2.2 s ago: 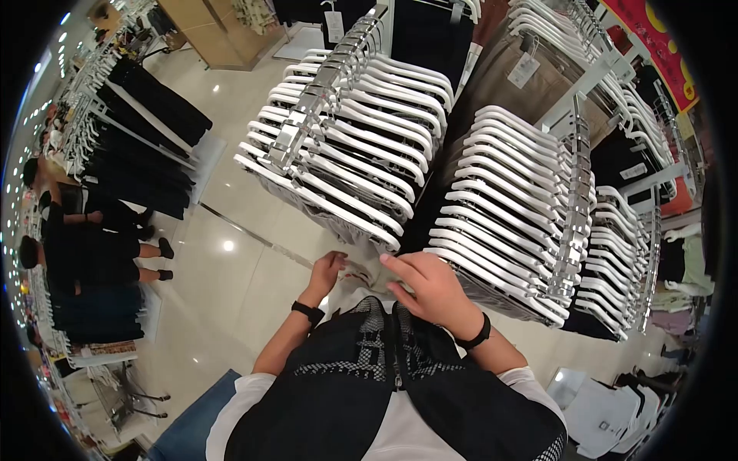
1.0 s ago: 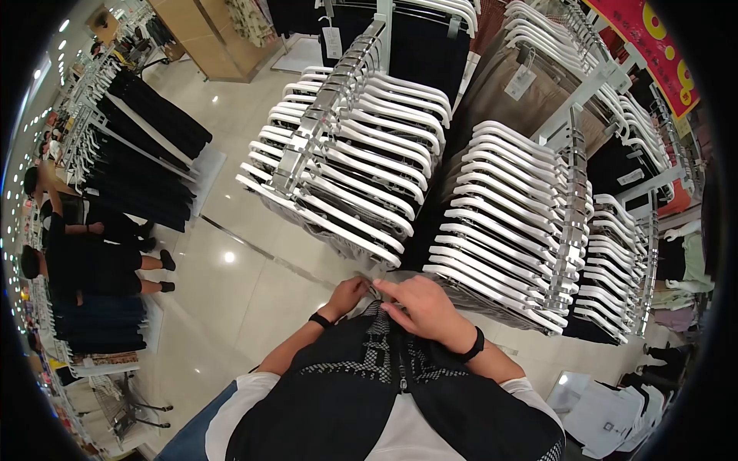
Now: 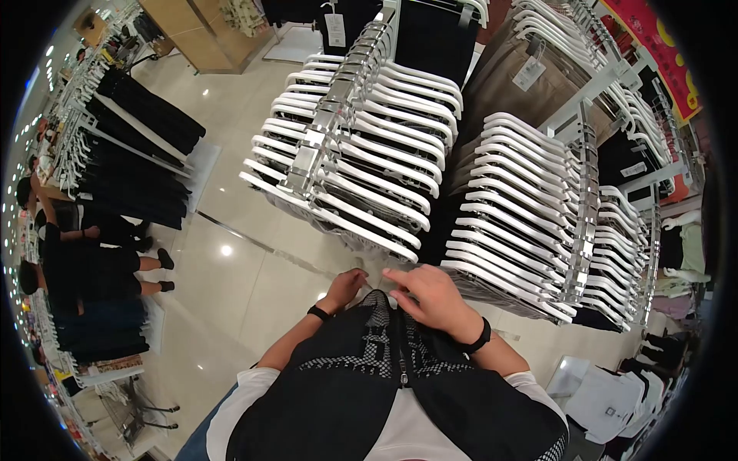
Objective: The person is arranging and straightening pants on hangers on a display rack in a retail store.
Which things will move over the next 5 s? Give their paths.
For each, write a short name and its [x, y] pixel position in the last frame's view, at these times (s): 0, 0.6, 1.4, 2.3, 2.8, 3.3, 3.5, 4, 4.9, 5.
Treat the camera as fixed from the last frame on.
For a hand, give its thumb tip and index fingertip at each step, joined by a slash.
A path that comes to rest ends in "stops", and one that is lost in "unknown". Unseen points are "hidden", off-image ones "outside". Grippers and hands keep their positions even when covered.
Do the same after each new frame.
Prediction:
gray pants on white hanger: [503, 300] [503, 300] [503, 300] [503, 300] [497, 298] [500, 299] [442, 287] [485, 300] [475, 295] [475, 295]
left hand: [364, 279]/[366, 276] [355, 263]/[357, 264] [382, 291]/[381, 288] [391, 289]/[392, 287] [433, 287]/[437, 272] [439, 278]/[438, 272] [434, 295]/[431, 290] [431, 302]/[422, 300] [421, 273]/[420, 256] [422, 274]/[421, 257]
right hand: [394, 294]/[386, 272] [392, 275]/[393, 253] [489, 336]/[493, 319] [531, 328]/[530, 323] [550, 316]/[568, 300] [578, 328]/[588, 317] [581, 330]/[592, 316] [569, 328]/[580, 315] [558, 315]/[570, 300] [562, 313]/[568, 298]

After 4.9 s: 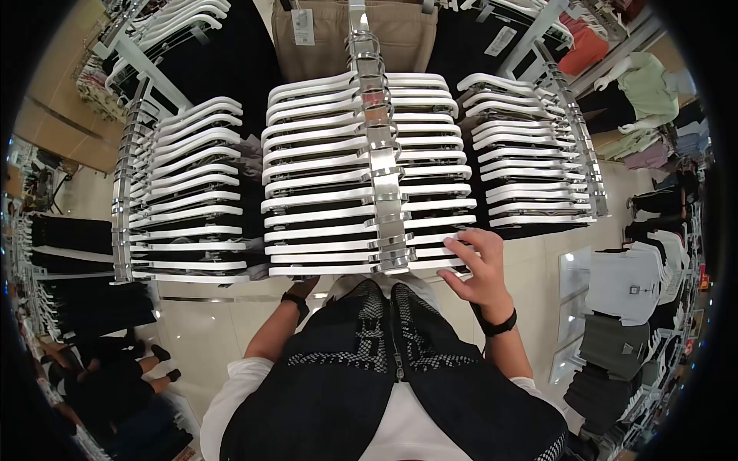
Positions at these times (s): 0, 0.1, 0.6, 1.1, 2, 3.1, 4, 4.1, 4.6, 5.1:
left hand: [325, 268]/[318, 252] [326, 268]/[319, 252] [328, 271]/[319, 256] [317, 269]/[310, 264] [304, 277]/[285, 260] [268, 244]/[272, 213] [349, 288]/[347, 283] [376, 284]/[372, 279] [495, 261]/[471, 220] [498, 235]/[487, 198]
right hand: [447, 265]/[446, 244] [454, 259]/[443, 243] [449, 267]/[444, 251] [444, 268]/[441, 249] [440, 267]/[440, 232] [459, 234]/[468, 202] [563, 246]/[581, 234] [567, 240]/[592, 224] [572, 228]/[582, 213] [588, 207]/[591, 190]

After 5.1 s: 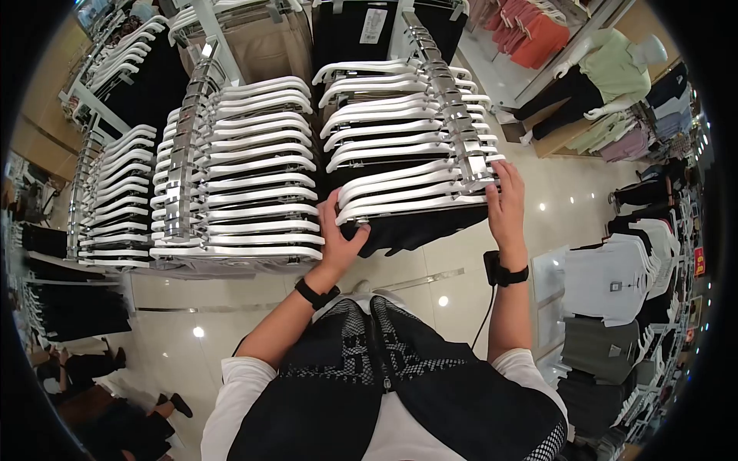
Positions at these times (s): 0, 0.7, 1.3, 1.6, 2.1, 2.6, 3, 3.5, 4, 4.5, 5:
black pants on white hanger: [417, 221] [415, 218] [391, 236] [391, 236] [391, 236] hidden hidden hidden hidden hidden hidden
left hand: [361, 225]/[337, 185] [352, 229]/[331, 179] [319, 325]/[334, 301] [197, 312]/[208, 299] [118, 306]/[114, 292] [85, 258]/[88, 245] [81, 226]/[87, 221] [76, 195]/[81, 184] [90, 145]/[96, 135] [114, 103]/[117, 105] [148, 59]/[150, 64]
right hand: [490, 183]/[494, 161] [494, 194]/[497, 175] [305, 347]/[306, 310] [169, 354]/[166, 328] [115, 318]/[106, 309] [78, 279]/[71, 272] [72, 245]/[65, 229] [66, 230]/[64, 216] [79, 160]/[79, 144] [86, 101]/[84, 91] [100, 72]/[101, 62]

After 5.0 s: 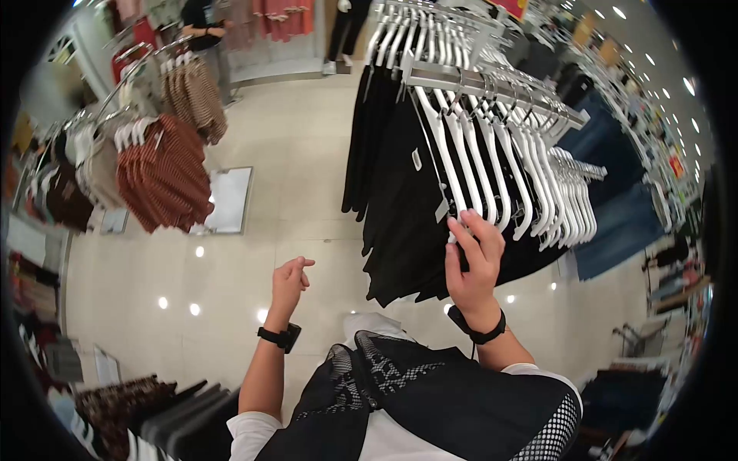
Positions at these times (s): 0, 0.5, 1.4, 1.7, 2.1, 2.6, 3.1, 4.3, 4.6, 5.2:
black pants with white label on white hanger: [367, 138] [367, 138] [367, 138] [378, 82] [373, 59] stops
left hand: [303, 261]/[309, 264] [309, 179]/[315, 189] [362, 98]/[375, 90] [365, 112]/[373, 108] [344, 157]/[344, 160] [305, 192]/[302, 194] [289, 207]/[287, 210] [300, 219]/[301, 221] [316, 225]/[318, 228] [316, 230]/[319, 232]
right hand: [454, 246]/[452, 221] [388, 189]/[387, 162] [379, 123]/[393, 107] [373, 129]/[389, 117] [385, 121]/[397, 104] [410, 114]/[432, 103] stops

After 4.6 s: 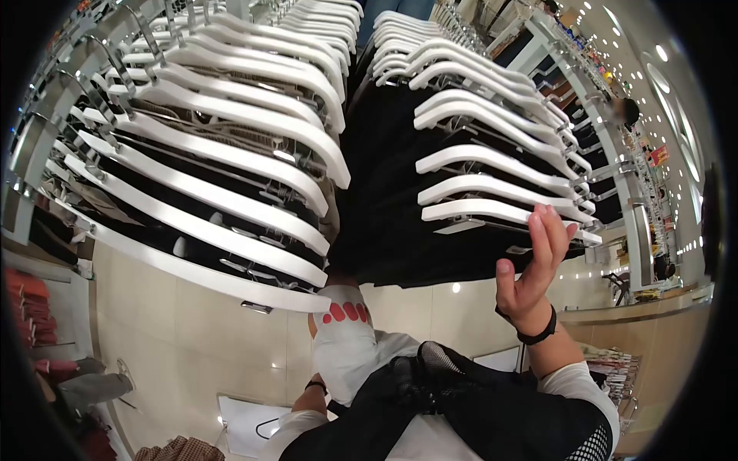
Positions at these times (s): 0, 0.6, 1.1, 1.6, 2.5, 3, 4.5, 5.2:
black pants with white label on white hanger: [184, 274] [184, 274] [184, 274] [184, 274] [184, 274] [193, 272] [158, 278] [180, 267]
left hand: [346, 343]/[343, 338] [353, 343]/[351, 338] [350, 354]/[349, 348] [286, 325]/[286, 321] [254, 291]/[256, 274] [66, 229]/[56, 209] [81, 206]/[85, 162] [130, 249]/[122, 213]
right hand: [500, 259]/[530, 215] [502, 259]/[539, 214] [501, 261]/[534, 214] [503, 254]/[518, 224] [286, 326]/[316, 258] [306, 285]/[289, 246] [210, 278]/[256, 211] [204, 251]/[215, 183]

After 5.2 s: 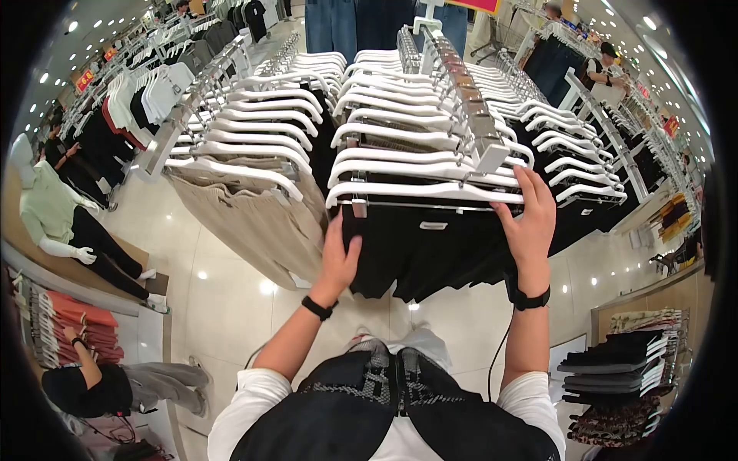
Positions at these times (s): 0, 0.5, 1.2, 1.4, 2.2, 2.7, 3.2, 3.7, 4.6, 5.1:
black pants with white label on white hanger: [429, 236] [418, 228] [411, 226] [409, 228] [414, 243] [413, 244] [413, 239] [422, 228] [428, 233] [428, 234]
left hand: [358, 238]/[343, 211] [358, 329]/[354, 319] [347, 344]/[344, 344] [346, 341]/[344, 342] [341, 349]/[337, 349] [337, 339]/[337, 341] [342, 330]/[345, 333] [333, 313]/[330, 314] [349, 207]/[348, 173] [351, 211]/[349, 178]
right hand: [496, 202]/[518, 168] [495, 205]/[510, 170] [483, 190]/[507, 166] [484, 191]/[508, 165] [484, 187]/[507, 160] [483, 187]/[505, 160] [492, 196]/[506, 168] [489, 191]/[505, 156] [502, 201]/[508, 168] [502, 202]/[507, 169]

